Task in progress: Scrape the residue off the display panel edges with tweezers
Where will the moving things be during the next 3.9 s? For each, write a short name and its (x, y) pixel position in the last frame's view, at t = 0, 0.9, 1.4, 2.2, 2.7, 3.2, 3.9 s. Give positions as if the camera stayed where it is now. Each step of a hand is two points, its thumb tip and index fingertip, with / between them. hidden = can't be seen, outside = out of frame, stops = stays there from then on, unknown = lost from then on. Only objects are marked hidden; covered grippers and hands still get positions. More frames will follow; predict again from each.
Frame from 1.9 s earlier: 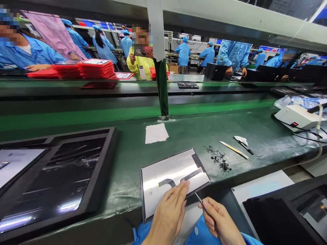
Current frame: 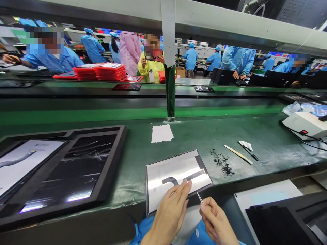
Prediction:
metal tweezers: (203, 203) (204, 203) (204, 203) (212, 197) (217, 193) (224, 190) (227, 187)
left hand: (184, 198)/(193, 182) (170, 206)/(177, 192) (170, 205)/(178, 190) (172, 202)/(178, 191) (217, 179)/(214, 191) (217, 154)/(215, 164) (220, 176)/(223, 179)
right hand: (204, 200)/(201, 209) (203, 198)/(202, 209) (202, 200)/(202, 209) (214, 193)/(205, 198) (223, 198)/(213, 200) (231, 196)/(223, 200) (232, 191)/(225, 193)

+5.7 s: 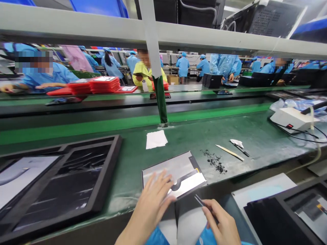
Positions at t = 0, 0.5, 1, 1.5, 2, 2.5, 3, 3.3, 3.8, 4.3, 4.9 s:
metal tweezers: (202, 203) (197, 202) (198, 203) (196, 202) (197, 205) (196, 202) (198, 202) (198, 202) (196, 202) (197, 201) (195, 204)
left hand: (173, 194)/(178, 181) (173, 202)/(181, 191) (172, 202)/(181, 191) (172, 202)/(180, 192) (170, 202)/(190, 192) (173, 201)/(180, 184) (172, 202)/(181, 186) (172, 202)/(181, 186) (173, 202)/(182, 187) (174, 201)/(183, 187) (174, 201)/(181, 190)
right hand: (203, 207)/(201, 207) (196, 205)/(195, 207) (197, 205)/(196, 208) (193, 197)/(198, 211) (194, 197)/(196, 209) (194, 198)/(201, 213) (195, 205)/(195, 210) (195, 205)/(195, 210) (193, 196)/(197, 210) (194, 200)/(198, 212) (195, 206)/(193, 208)

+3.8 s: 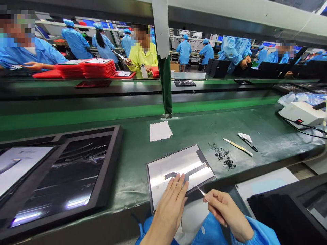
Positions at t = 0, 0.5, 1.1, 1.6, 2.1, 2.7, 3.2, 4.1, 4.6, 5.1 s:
silver-backed display panel with ribbon cable: (179, 176) (179, 176) (179, 176) (179, 175) (182, 175) (182, 175) (182, 175) (167, 174) (177, 175) (175, 175)
metal tweezers: (205, 196) (205, 195) (203, 198) (201, 199) (207, 196) (222, 187) (225, 186) hidden hidden (209, 193)
left hand: (180, 195)/(190, 181) (182, 195)/(191, 182) (182, 196)/(189, 184) (181, 198)/(188, 185) (127, 206)/(134, 200) (121, 216)/(130, 233) (159, 215)/(171, 216) (165, 195)/(159, 214) (169, 160)/(162, 165) (166, 161)/(166, 156)
right hand: (203, 191)/(205, 203) (203, 195)/(206, 206) (203, 200)/(201, 201) (203, 202)/(200, 203) (207, 202)/(205, 199) (222, 195)/(222, 190) (225, 194)/(224, 189) unknown

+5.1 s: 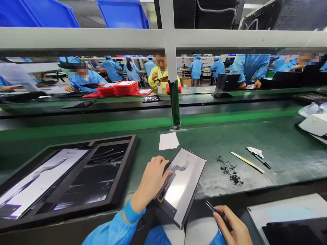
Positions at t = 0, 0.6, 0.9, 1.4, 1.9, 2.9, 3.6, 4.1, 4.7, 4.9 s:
metal tweezers: (213, 209) (204, 204) (202, 205) (202, 205) (202, 203) (202, 205) stops
left hand: (172, 170)/(172, 165) (165, 223)/(187, 194) (162, 230)/(185, 197) (178, 230)/(186, 199) (191, 216)/(193, 202) (180, 213)/(192, 199) stops
right hand: (215, 213)/(212, 213) (206, 207)/(204, 209) (204, 208)/(201, 209) (206, 208)/(203, 211) (199, 198)/(205, 213) (204, 206)/(202, 215) (197, 202)/(204, 219) (202, 211)/(201, 217) (201, 207)/(204, 222) (197, 203)/(203, 217)

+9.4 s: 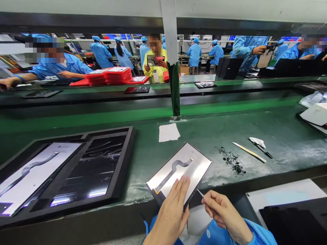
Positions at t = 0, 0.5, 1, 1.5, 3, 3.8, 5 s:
metal tweezers: (204, 197) (205, 197) (205, 196) (205, 198) (204, 197) (194, 203) (195, 204)
left hand: (179, 204)/(189, 180) (180, 204)/(189, 180) (179, 204)/(189, 179) (179, 204)/(189, 180) (177, 203)/(189, 179) (171, 197)/(174, 181) (167, 197)/(174, 182)
right hand: (203, 194)/(203, 204) (204, 192)/(202, 204) (205, 191)/(202, 203) (205, 193)/(201, 204) (203, 195)/(202, 205) (195, 202)/(188, 211) (195, 201)/(190, 213)

